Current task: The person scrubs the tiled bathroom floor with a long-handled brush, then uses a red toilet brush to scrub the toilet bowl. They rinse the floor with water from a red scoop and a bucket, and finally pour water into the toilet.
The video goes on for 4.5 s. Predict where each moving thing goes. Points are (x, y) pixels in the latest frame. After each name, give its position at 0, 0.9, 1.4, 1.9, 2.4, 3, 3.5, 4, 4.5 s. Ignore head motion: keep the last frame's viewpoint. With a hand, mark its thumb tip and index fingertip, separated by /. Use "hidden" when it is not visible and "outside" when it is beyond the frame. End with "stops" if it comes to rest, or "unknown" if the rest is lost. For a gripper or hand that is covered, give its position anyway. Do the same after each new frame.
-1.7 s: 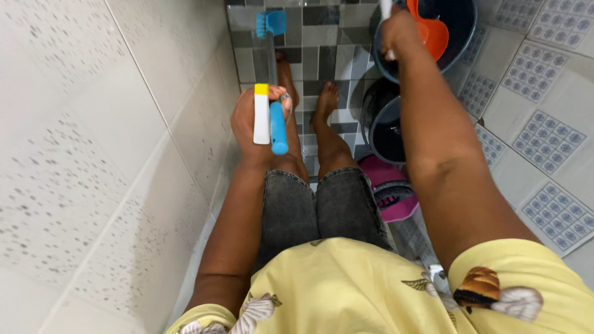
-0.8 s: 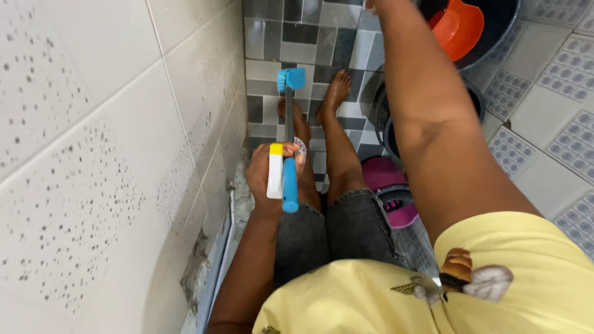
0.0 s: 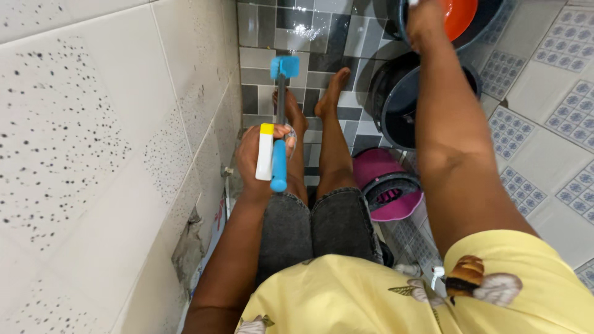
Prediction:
white long-handled scrub brush: (413, 3) (329, 32) (319, 49) (297, 76) (337, 57) (300, 36) (309, 100) (354, 19) (351, 54)
blue long-handled brush: (281, 113) (264, 126) (259, 132) (258, 140) (267, 137) (265, 138) (273, 131) (285, 136) (308, 142)
spray bottle with yellow nozzle: (271, 148) (257, 161) (253, 165) (253, 173) (259, 169) (259, 171) (265, 165) (276, 170) (295, 174)
left hand: (294, 140)/(280, 137) (275, 146)/(261, 146) (272, 151)/(257, 150) (272, 156)/(256, 157) (278, 156)/(264, 154) (278, 156)/(264, 156) (284, 153)/(269, 152) (297, 157)/(283, 156) (316, 164)/(305, 160)
right hand: (405, 11)/(408, 2) (333, 48)/(333, 43) (342, 89)/(344, 76) (310, 86)/(316, 78) (336, 74)/(342, 53) (314, 88)/(312, 72) (328, 126)/(328, 117) (356, 52)/(363, 34) (351, 101)/(356, 86)

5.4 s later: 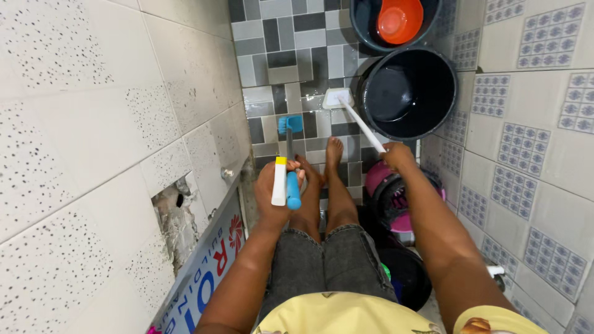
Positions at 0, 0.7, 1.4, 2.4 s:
white long-handled scrub brush: (362, 125) (376, 133) stops
blue long-handled brush: (291, 154) (316, 154) outside outside
spray bottle with yellow nozzle: (282, 181) (322, 190) (162, 50) outside
left hand: (304, 172)/(293, 166) (336, 184)/(335, 171) (180, 42)/(165, 24) outside
right hand: (380, 153)/(384, 142) (357, 144)/(344, 150) (247, 1)/outside outside

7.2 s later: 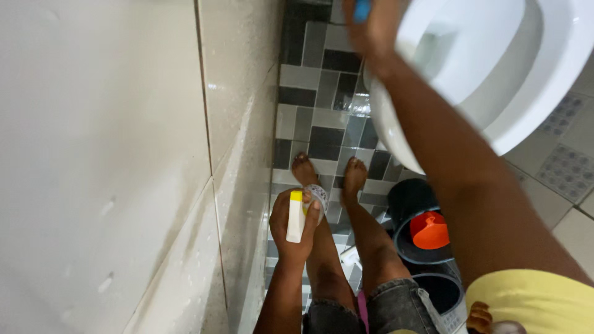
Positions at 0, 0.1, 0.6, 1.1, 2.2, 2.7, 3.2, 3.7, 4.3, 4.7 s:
blue long-handled brush: (362, 9) (335, 14) (310, 107) (298, 110) (308, 85) (317, 79) (307, 79) (316, 83) (321, 68) (322, 75)
spray bottle with yellow nozzle: (302, 210) (298, 214) (305, 183) (293, 178) (310, 171) (313, 160) (299, 159) (300, 161) stops
red toilet brush: hidden hidden hidden hidden (316, 1) (289, 12) (317, 9) (276, 12) outside (317, 5)
left hand: (315, 202)/(305, 196) (312, 203)/(299, 196) (328, 165)/(302, 153) (312, 156)/(294, 152) (325, 148)/(310, 139) (328, 138)/(314, 128) (315, 136)/(303, 127) (318, 140)/(306, 132) (318, 141)/(306, 132) (316, 142)/(304, 137)
right hand: (345, 19)/(344, 1) (330, 57)/(327, 43) (316, 134)/(308, 117) outside outside outside/(278, 7) outside outside outside outside

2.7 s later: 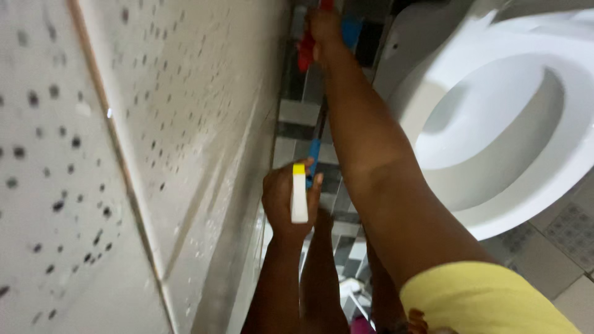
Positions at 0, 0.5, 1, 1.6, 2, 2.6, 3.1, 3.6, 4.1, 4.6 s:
blue long-handled brush: (322, 116) (312, 113) (320, 118) (328, 105) (328, 112) (327, 129) (321, 135) (320, 146) (327, 179) (445, 258)
spray bottle with yellow nozzle: (299, 195) (285, 190) (286, 192) (288, 193) (288, 194) (276, 201) (271, 206) (274, 214) (291, 231) (402, 302)
red toilet brush: (311, 37) (338, 40) (298, 33) (338, 21) (339, 38) (329, 51) (310, 43) (322, 43) (370, 133) (480, 269)
left hand: (319, 176)/(307, 164) (307, 170)/(296, 158) (309, 174)/(299, 164) (309, 176)/(299, 164) (307, 176)/(295, 168) (299, 188)/(287, 180) (296, 186)/(284, 179) (292, 194)/(282, 188) (309, 224)/(303, 212) (417, 297)/(414, 285)
right hand: (307, 22)/(301, 29) (342, 21)/(341, 24) (310, 10)/(311, 13) (346, 7)/(348, 10) (332, 19)/(335, 21) (333, 23)/(337, 23) (308, 19)/(315, 18) (308, 75)/(316, 73) (387, 209)/(388, 202) (493, 327)/(493, 313)

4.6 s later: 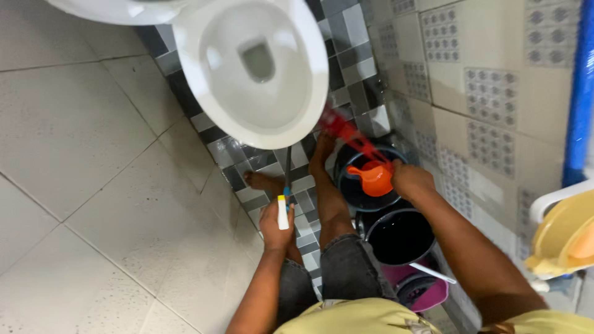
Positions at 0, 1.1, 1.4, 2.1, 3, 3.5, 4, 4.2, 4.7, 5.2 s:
blue long-handled brush: (289, 167) (366, 104) (365, 99) (363, 90) (361, 62) (359, 63) (355, 67) (358, 64) (354, 60) (356, 56)
spray bottle with yellow nozzle: (283, 213) (343, 143) (342, 137) (337, 125) (348, 85) (347, 87) (343, 89) (345, 86) (340, 83) (343, 81)
red toilet brush: (357, 141) hidden hidden (366, 24) (363, 32) (355, 30) (358, 33) (361, 32) hidden hidden
left hand: (292, 203)/(284, 198) (359, 144)/(351, 137) (359, 142)/(352, 133) (352, 126)/(345, 118) (354, 72)/(346, 65) (351, 74)/(343, 66) (347, 76)/(339, 70) (349, 76)/(341, 68) (346, 73)/(338, 65) (348, 72)/(338, 64)
right hand: (395, 168)/(396, 158) (360, 36)/(364, 41) (365, 29)/(364, 34) (363, 24)/(363, 25) (364, 52)/(368, 42) (359, 50)/(362, 37) (356, 49)/(361, 42) (358, 45)/(362, 38) (357, 35)/(360, 39) (360, 27)/(364, 30)

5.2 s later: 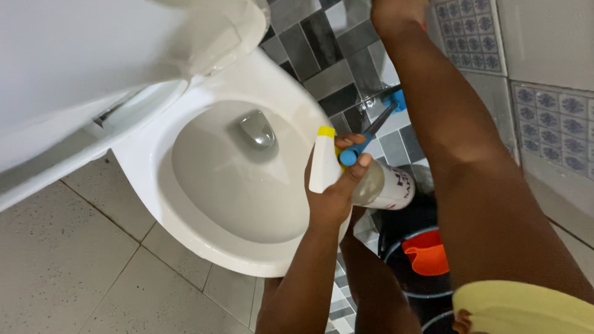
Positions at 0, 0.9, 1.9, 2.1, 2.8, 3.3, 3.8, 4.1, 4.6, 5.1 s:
blue long-handled brush: (376, 126) (382, 126) (385, 134) (382, 135) (368, 145) (355, 186) outside outside outside outside
spray bottle with yellow nozzle: (364, 182) (366, 181) (366, 187) (364, 188) (354, 193) (352, 249) outside outside outside outside
red toilet brush: hidden (396, 6) hidden hidden (347, 37) (368, 65) (351, 199) (291, 232) (160, 248) outside
left hand: (368, 162)/(347, 146) (366, 160)/(346, 145) (365, 168)/(347, 150) (364, 166)/(345, 151) (354, 161)/(335, 146) (381, 247)/(365, 226) outside outside outside outside
right hand: outside (385, 12)/(390, 2) unknown

